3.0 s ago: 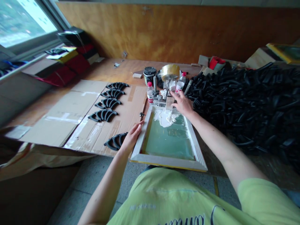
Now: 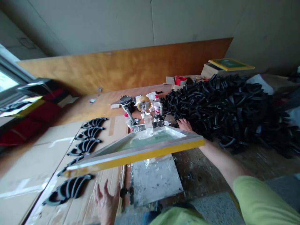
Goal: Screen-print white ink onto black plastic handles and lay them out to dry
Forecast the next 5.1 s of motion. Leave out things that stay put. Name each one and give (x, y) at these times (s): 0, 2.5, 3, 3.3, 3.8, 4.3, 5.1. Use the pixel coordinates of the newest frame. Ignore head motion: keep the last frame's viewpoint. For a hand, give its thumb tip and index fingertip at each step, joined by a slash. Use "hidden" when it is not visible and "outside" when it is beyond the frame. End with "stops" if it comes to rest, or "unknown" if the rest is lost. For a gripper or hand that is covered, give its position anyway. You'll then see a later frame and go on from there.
screen-printing frame with yellow edge: (141, 148) (141, 148) (141, 148) (141, 148) (150, 143) (155, 167) (154, 168)
small wooden squeegee: (148, 122) (148, 122) (148, 122) (148, 122) (148, 122) (150, 134) (151, 154)
curved black plastic handle: hidden hidden hidden (160, 150) (149, 158) hidden hidden
left hand: (117, 185)/(106, 180) (124, 202)/(115, 201) (128, 179)/(123, 173) (127, 168)/(123, 162) (102, 144)/(119, 140) (134, 169)/(130, 160) (133, 169)/(132, 162)
right hand: (178, 128)/(177, 121) (196, 142)/(192, 143) (183, 139)/(180, 139) (166, 149)/(163, 146) (161, 150)/(157, 146) (152, 135)/(150, 132) (154, 154)/(151, 155)

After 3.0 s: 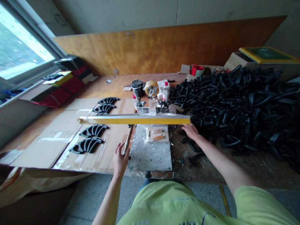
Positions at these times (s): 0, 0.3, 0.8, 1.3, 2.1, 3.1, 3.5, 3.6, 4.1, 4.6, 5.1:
screen-printing frame with yellow edge: (138, 119) (138, 119) (140, 121) (148, 145) (148, 145) (143, 118) (143, 118) (143, 118) (141, 139) (149, 145) (148, 145)
small wooden squeegee: (152, 106) (152, 106) (152, 106) (152, 117) (148, 133) (144, 108) (144, 108) (144, 108) (144, 108) (147, 126) (148, 136)
curved black plastic handle: hidden (158, 130) (148, 134) hidden hidden (123, 142) (109, 150) (104, 152) stops
curved black plastic handle: hidden hidden hidden hidden hidden hidden (181, 134) (161, 126) hidden hidden hidden
left hand: (128, 149)/(125, 143) (128, 140)/(126, 135) (109, 113)/(123, 115) (133, 143)/(132, 136) (133, 142)/(133, 138) (127, 144)/(131, 151) (118, 145)/(116, 149) (119, 135)/(120, 138) (115, 130)/(126, 130) (133, 144)/(133, 139) (133, 144)/(133, 139)
right hand: (184, 129)/(181, 129) (164, 134)/(162, 131) (160, 134)/(157, 130) (154, 119)/(153, 116) (152, 135)/(149, 135) (164, 142)/(162, 139) (179, 136)/(181, 134) (165, 132)/(164, 130) (169, 126)/(167, 124) (153, 127)/(151, 128) (152, 137)/(150, 137)

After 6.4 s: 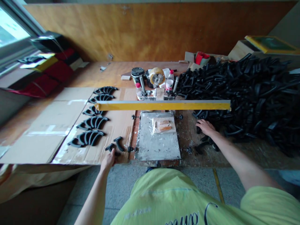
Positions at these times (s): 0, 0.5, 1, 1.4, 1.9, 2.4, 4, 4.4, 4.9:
screen-printing frame with yellow edge: (163, 105) (163, 105) (160, 136) (160, 135) (160, 136) (168, 108) (160, 131) (160, 135) (160, 135)
small wooden squeegee: (160, 94) (160, 94) (160, 94) (160, 126) (156, 111) (156, 98) (156, 98) (156, 111) (155, 126)
curved black plastic handle: (199, 128) (159, 126) hidden hidden hidden (161, 125) (106, 151) stops
left hand: (113, 148)/(116, 158) (120, 111)/(127, 112) (137, 134)/(137, 129) (140, 137)/(140, 132) (138, 135)/(137, 130) (129, 109)/(136, 109) (126, 124)/(136, 123) (141, 136)/(140, 131) (141, 136)/(139, 132)
right hand: (201, 127)/(196, 126) (165, 127)/(160, 125) (173, 107)/(172, 100) (163, 125)/(161, 126) (158, 115)/(154, 108) (171, 120)/(170, 117) (178, 117)/(175, 118) (159, 114)/(158, 113) (161, 126)/(159, 127)

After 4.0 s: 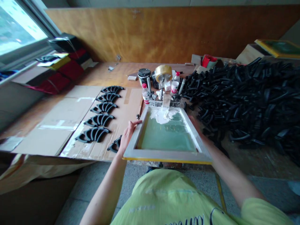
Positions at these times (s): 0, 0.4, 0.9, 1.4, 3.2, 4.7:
screen-printing frame with yellow edge: (165, 131) (164, 135) (164, 136) (168, 123) (165, 131) (174, 115)
small wooden squeegee: (166, 101) (164, 111) (162, 126) (163, 96) stops
left hand: (132, 122)/(141, 122) (145, 135)/(144, 130) (145, 135)/(144, 131) (129, 113)/(139, 111) (131, 121)/(141, 121) (129, 108)/(139, 107)
right hand: (183, 119)/(179, 120) (164, 114)/(163, 114) (165, 126)/(163, 127) (184, 93)/(185, 86) (191, 112)/(193, 108) (187, 107)/(185, 106)

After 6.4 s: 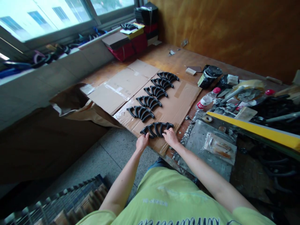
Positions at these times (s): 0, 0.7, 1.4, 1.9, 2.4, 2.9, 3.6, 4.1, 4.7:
bunch of nested black handles: (157, 129) (156, 128) (159, 128) (160, 130) (170, 123) (175, 109) (187, 86) stops
right hand: (163, 135)/(164, 132) (161, 136)/(162, 132) (163, 140)/(164, 133) (176, 143)/(174, 138) (192, 152)/(189, 148) (187, 140)/(186, 138) (186, 138)/(185, 139) unknown

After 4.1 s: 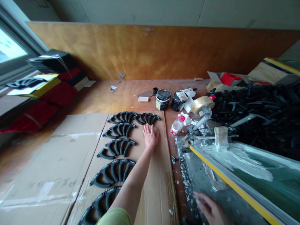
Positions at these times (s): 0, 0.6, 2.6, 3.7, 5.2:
screen-printing frame with yellow edge: (251, 172) (251, 172) (213, 182) (220, 179) (223, 135)
small wooden squeegee: (221, 136) (221, 136) (233, 155) (246, 150) (246, 150)
left hand: (158, 133)/(152, 126) (159, 167)/(155, 160) (216, 209)/(196, 187) (244, 224)/(223, 198) unknown

